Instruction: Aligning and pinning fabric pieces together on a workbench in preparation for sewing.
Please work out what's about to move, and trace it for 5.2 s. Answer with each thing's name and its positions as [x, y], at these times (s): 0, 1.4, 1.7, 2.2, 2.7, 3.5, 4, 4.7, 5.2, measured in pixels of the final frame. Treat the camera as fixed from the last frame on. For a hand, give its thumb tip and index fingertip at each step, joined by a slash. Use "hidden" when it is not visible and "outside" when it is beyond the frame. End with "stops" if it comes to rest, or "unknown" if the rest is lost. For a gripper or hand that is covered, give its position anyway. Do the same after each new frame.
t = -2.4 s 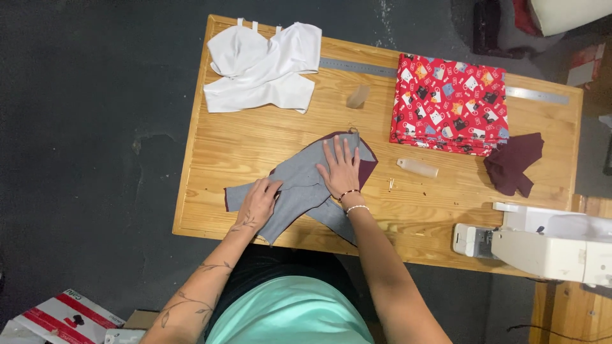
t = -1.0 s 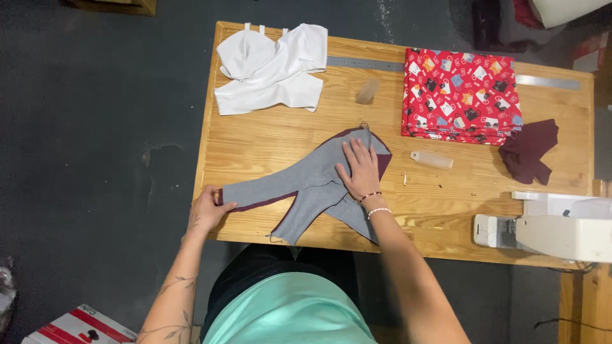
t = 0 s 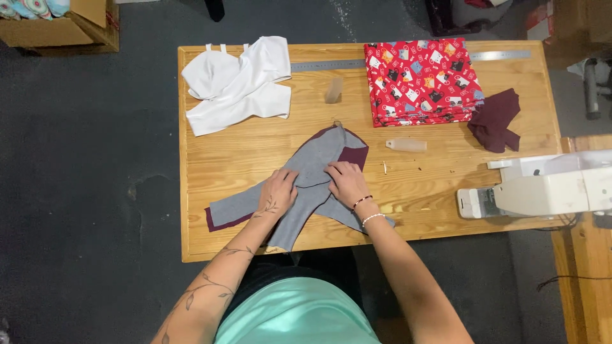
grey and maroon layered fabric pieces: [311, 177] [302, 175] [302, 174] [302, 176] [302, 176] [305, 177] [305, 176] [301, 182] [293, 188]
left hand: [294, 188]/[296, 175] [277, 161]/[281, 163] [278, 162]/[280, 163] [277, 162]/[280, 163] [276, 162]/[279, 162] [285, 164]/[285, 167] [288, 168]/[288, 171] [278, 207]/[285, 190] [262, 210]/[270, 195]
right hand: [332, 182]/[326, 172] [310, 127]/[311, 126] [308, 126]/[310, 126] [307, 128]/[310, 127] [312, 131]/[313, 130] [348, 164]/[336, 149] [357, 168]/[342, 157] [356, 186]/[350, 174] [315, 192]/[332, 174]

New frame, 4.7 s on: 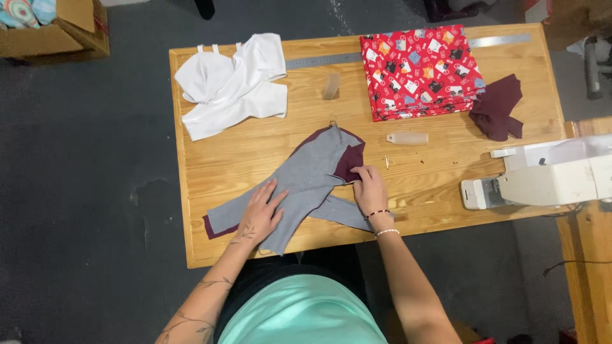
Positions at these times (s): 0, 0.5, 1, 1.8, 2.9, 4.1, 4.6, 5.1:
grey and maroon layered fabric pieces: [304, 182] [296, 188] [294, 187] [294, 180] [290, 181] [310, 180] stops
left hand: [281, 208]/[288, 191] [266, 213]/[273, 197] [269, 213]/[272, 197] [324, 183]/[327, 156] [320, 183]/[333, 177] [320, 145]/[313, 141] stops
right hand: [360, 183]/[352, 171] [319, 191]/[334, 172] [354, 189]/[357, 180] [360, 171]/[360, 176] [332, 171]/[340, 170] [382, 183]/[384, 185] [382, 186]/[385, 187] [388, 184]/[391, 185]

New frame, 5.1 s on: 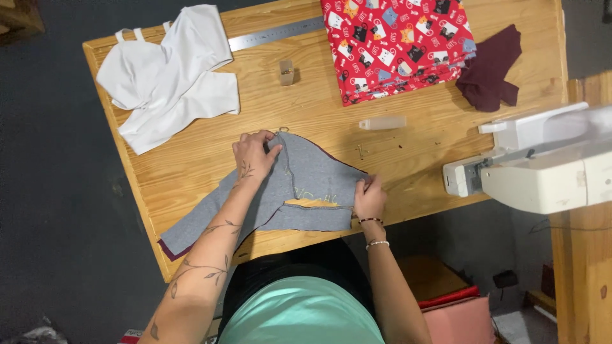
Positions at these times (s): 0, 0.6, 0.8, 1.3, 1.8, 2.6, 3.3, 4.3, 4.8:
grey and maroon layered fabric pieces: [274, 187] [271, 183] [272, 182] [277, 184] [279, 181] [287, 183] [280, 184] [273, 184] [280, 185]
left hand: [280, 147]/[273, 140] [356, 176]/[357, 164] [355, 177]/[353, 168] [358, 181]/[358, 178] [361, 178]/[361, 174] [371, 200]/[359, 193] [341, 194]/[339, 191] [334, 191]/[331, 190] [356, 196]/[359, 192]
right hand: [362, 181]/[367, 181] [363, 180]/[368, 185] [365, 181]/[378, 178] [366, 158]/[371, 160] [388, 167]/[391, 161] [386, 189]/[389, 185] [386, 189]/[389, 186] [355, 196]/[354, 194] [366, 189]/[368, 187]

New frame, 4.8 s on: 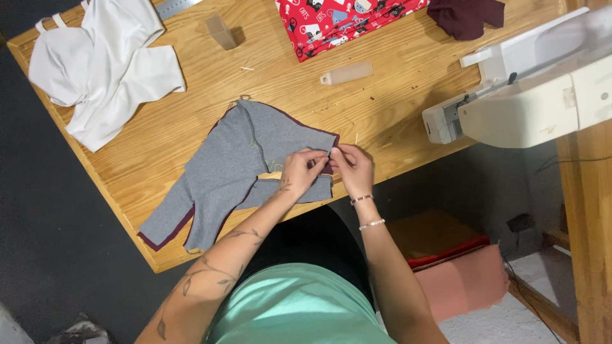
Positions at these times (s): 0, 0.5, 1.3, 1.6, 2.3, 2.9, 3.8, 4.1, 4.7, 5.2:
grey and maroon layered fabric pieces: [239, 161] [238, 161] [236, 161] [236, 162] [238, 160] [242, 159] [243, 159] [258, 163] [245, 162] [241, 165]
left hand: [324, 160]/[327, 155] [325, 164]/[331, 151] [323, 167]/[331, 153] [321, 166]/[325, 158] [319, 140]/[316, 131] [319, 138]/[324, 123] [318, 142]/[326, 133] [299, 116]/[304, 109] [249, 123]/[233, 100] [247, 121]/[237, 114]
right hand: [333, 150]/[337, 148] [335, 150]/[336, 146] [346, 142]/[349, 143] [326, 141]/[328, 138] [330, 145]/[340, 147] [335, 143]/[342, 142] [331, 142]/[347, 131] [327, 143]/[330, 134] [287, 151]/[286, 141] [286, 151]/[285, 138]

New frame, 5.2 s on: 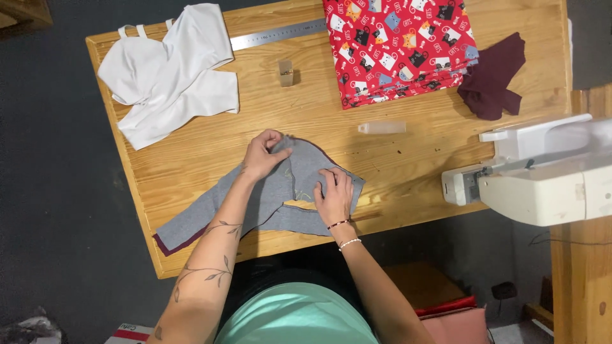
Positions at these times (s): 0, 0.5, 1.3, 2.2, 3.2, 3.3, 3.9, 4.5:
left hand: [290, 151]/[281, 143] [292, 150]/[286, 137] [284, 146]/[279, 139] [313, 157]/[312, 151] [308, 149]/[308, 145] [308, 149]/[308, 145] [311, 150]/[316, 143] [311, 154]/[319, 144]
right hand: [319, 184]/[321, 173] [318, 185]/[319, 174] [318, 187]/[322, 172] [346, 155]/[348, 146] [323, 159]/[325, 155] stops

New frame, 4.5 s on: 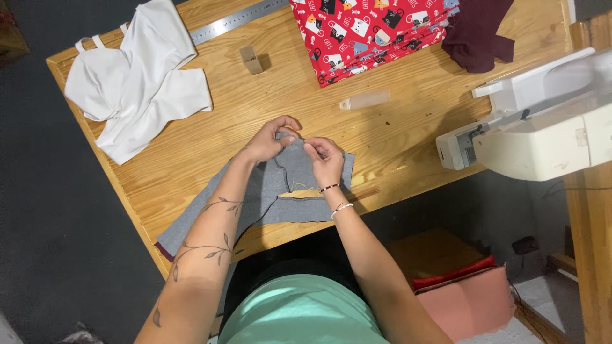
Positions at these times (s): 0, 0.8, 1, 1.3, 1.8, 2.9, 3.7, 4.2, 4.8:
grey and maroon layered fabric pieces: [270, 182] [265, 183] [261, 186] [259, 192] [258, 194] [260, 191] stops
left hand: [294, 139]/[300, 128] [284, 149]/[280, 129] [276, 153]/[268, 138] [274, 159]/[272, 146] [259, 147]/[266, 140] [263, 135]/[266, 134] [266, 143]/[267, 134] stops
right hand: [305, 144]/[306, 141] [298, 142]/[300, 137] [301, 147]/[303, 144] [274, 159]/[277, 135] [277, 152]/[276, 158] [281, 161]/[274, 161] [268, 160]/[275, 146] [272, 149]/[277, 144] [269, 146]/[275, 140]

